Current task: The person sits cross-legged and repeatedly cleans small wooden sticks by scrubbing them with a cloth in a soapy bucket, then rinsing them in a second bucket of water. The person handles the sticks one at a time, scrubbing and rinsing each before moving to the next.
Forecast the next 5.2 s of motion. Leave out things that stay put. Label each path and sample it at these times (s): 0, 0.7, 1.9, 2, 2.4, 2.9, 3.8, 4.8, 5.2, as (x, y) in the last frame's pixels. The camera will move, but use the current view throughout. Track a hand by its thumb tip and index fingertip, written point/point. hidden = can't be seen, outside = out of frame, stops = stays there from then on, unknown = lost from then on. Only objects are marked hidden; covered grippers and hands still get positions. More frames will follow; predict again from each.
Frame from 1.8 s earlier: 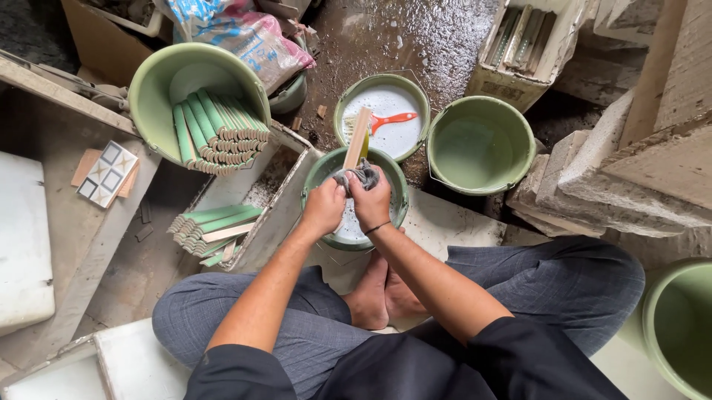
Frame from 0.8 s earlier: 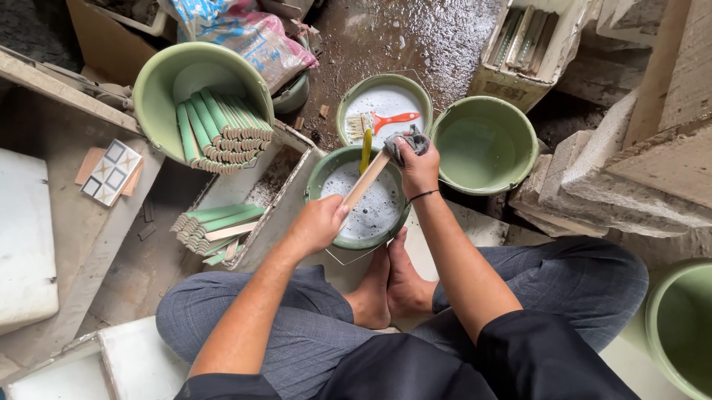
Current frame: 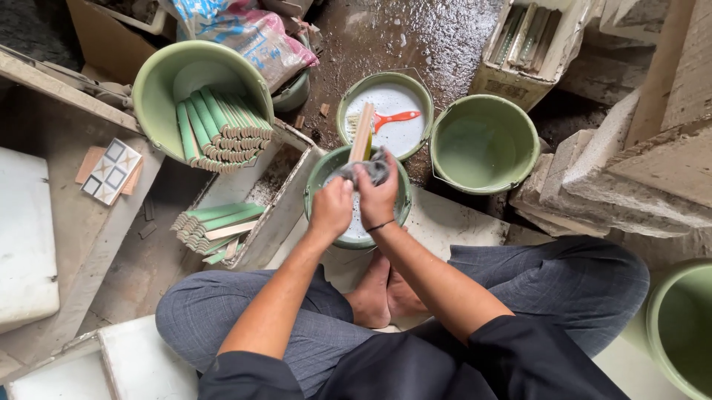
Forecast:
green and tan stick: (359, 142) (317, 153) (356, 193) (355, 189) (362, 186) (374, 171) (369, 177) (319, 139) (365, 116)
gray scrubbing cloth: (368, 170) (385, 160) (392, 152) (387, 156) (389, 155) (409, 146) (395, 153) (362, 196) (371, 211)
left hand: (350, 186)/(348, 198) (280, 141)/(274, 133) (360, 184)/(371, 182) (356, 180)/(368, 185) (355, 173)/(354, 210) (366, 187)/(371, 200) (368, 188)/(360, 204) (288, 106)/(309, 110) (358, 82)/(367, 75)
right hand: (360, 164)/(388, 149) (373, 159)/(373, 150) (385, 140)/(380, 137) (381, 145)/(374, 143) (389, 138)/(381, 142) (391, 137)/(398, 129) (371, 144)/(386, 137) (352, 207)/(348, 163) (419, 140)/(421, 148)

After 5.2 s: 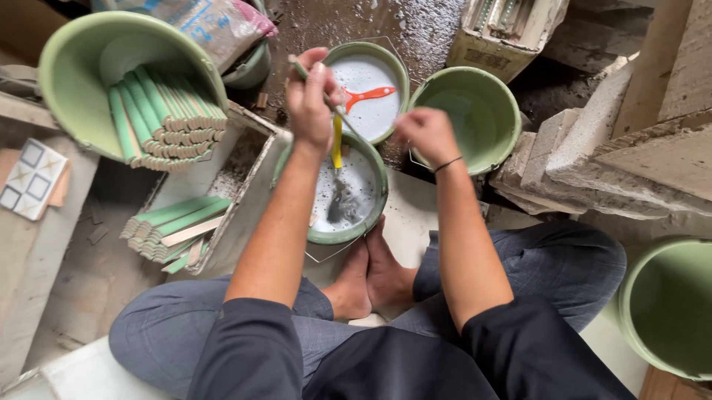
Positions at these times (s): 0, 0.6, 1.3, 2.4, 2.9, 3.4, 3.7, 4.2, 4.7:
green and tan stick: (332, 106) (448, 107) (451, 117) (439, 95) (442, 98) (438, 91) (441, 93) (441, 101) (456, 92)
left hand: (320, 65)/(330, 56) (455, 98)/(463, 89) (449, 112)/(459, 107) (449, 86)/(449, 92) (451, 96)/(451, 87) (447, 96)/(451, 91) (447, 101)/(450, 92) (444, 112)/(452, 94) (453, 94)/(446, 80)
right hand: (395, 127)/(397, 135) (479, 103)/(467, 108) (474, 119)/(476, 121) (477, 108)/(467, 116) (473, 106)/(471, 107) (471, 103)/(470, 105) (467, 98)/(460, 101) (474, 83)/(466, 82) (500, 85)/(503, 83)

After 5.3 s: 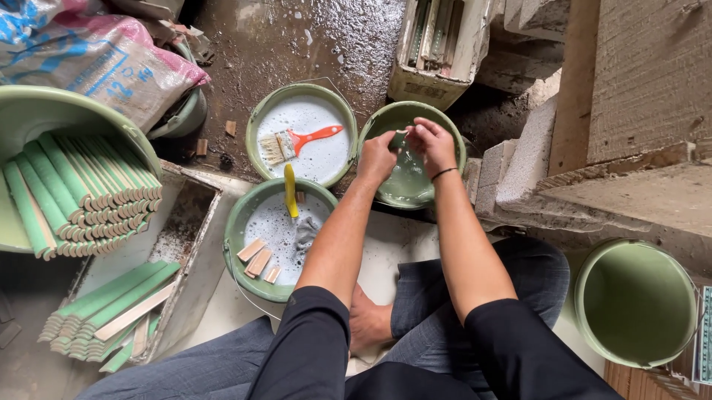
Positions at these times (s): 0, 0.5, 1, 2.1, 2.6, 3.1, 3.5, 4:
green and tan stick: (400, 140) (396, 152) (394, 146) (387, 142) stops
right hand: (416, 130)/(415, 122) (417, 127)/(405, 132) (421, 125)/(410, 130) (412, 132)/(404, 136) (406, 122)/(395, 130) (421, 151)/(421, 152) (402, 123)/(398, 126) (417, 125)/(403, 140)

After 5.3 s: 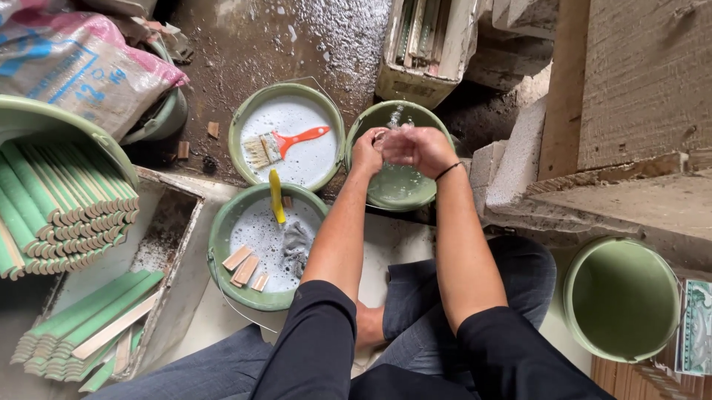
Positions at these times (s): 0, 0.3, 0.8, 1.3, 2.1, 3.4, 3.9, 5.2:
left hand: (383, 148)/(389, 135) (402, 150)/(393, 146) (392, 153)/(397, 144) (379, 152)/(382, 137) (396, 157)/(395, 150) (393, 147)/(387, 133) (387, 143)/(387, 134) (394, 149)/(386, 142)
right hand: (399, 128)/(392, 139) (415, 150)/(415, 150) (418, 140)/(418, 143) (414, 135)/(412, 134) (412, 145)/(408, 148) (402, 131)/(395, 137) (410, 129)/(401, 134) (415, 132)/(416, 131)

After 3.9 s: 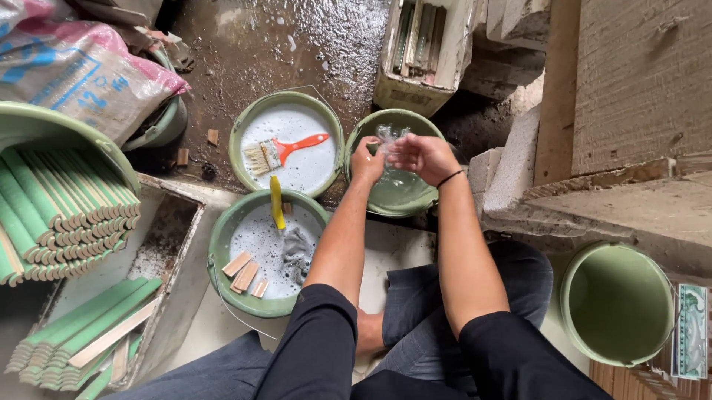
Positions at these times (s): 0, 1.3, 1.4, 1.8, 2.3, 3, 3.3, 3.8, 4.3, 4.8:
green and tan stick: (374, 148) (375, 153) (376, 152) (382, 156) (370, 142) (402, 133) (446, 62) (383, 135) (364, 146) (371, 175)
left hand: (380, 152)/(379, 142) (387, 157)/(379, 150) (382, 158)/(378, 148) (386, 160)/(389, 152) (377, 155)/(378, 135) (404, 151)/(411, 141) (470, 62)/(479, 74) (393, 146)/(393, 144) (363, 158)/(371, 145) (369, 177)/(375, 171)
right hand: (402, 139)/(393, 143) (407, 141)/(408, 140) (407, 152)/(411, 152) (400, 139)/(398, 142) (405, 138)/(399, 142) (453, 135)/(447, 121) (467, 154)/(459, 142) (392, 159)/(395, 149) (383, 164)/(380, 154) (388, 175)/(385, 162)

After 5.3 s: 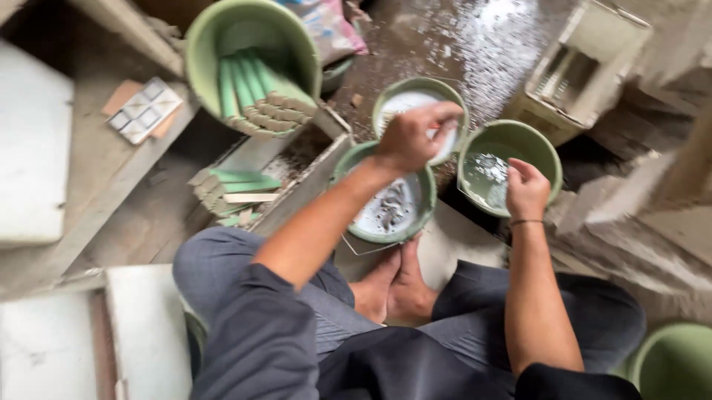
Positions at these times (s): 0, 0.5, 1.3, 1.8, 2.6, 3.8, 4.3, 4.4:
green and tan stick: (436, 120) (219, 91) (225, 103) (224, 98) (231, 93) stops
gray scrubbing cloth: (392, 207) (392, 207) (392, 207) (385, 208) (404, 181) (389, 187) stops
tan-backed stick: (349, 186) (349, 186) (349, 186) (349, 186) (356, 199) (382, 179) stops
left hand: (446, 124)/(459, 114) (220, 98)/(223, 82) (249, 145)/(229, 112) (226, 120)/(220, 109) (356, 192)/(354, 194) (384, 175)/(385, 170) stops
right hand: (511, 169)/(510, 158) (501, 171)/(497, 165) (484, 171)/(482, 162) (385, 221)/(381, 199) (399, 178)/(405, 167) (385, 192)/(383, 177) stops

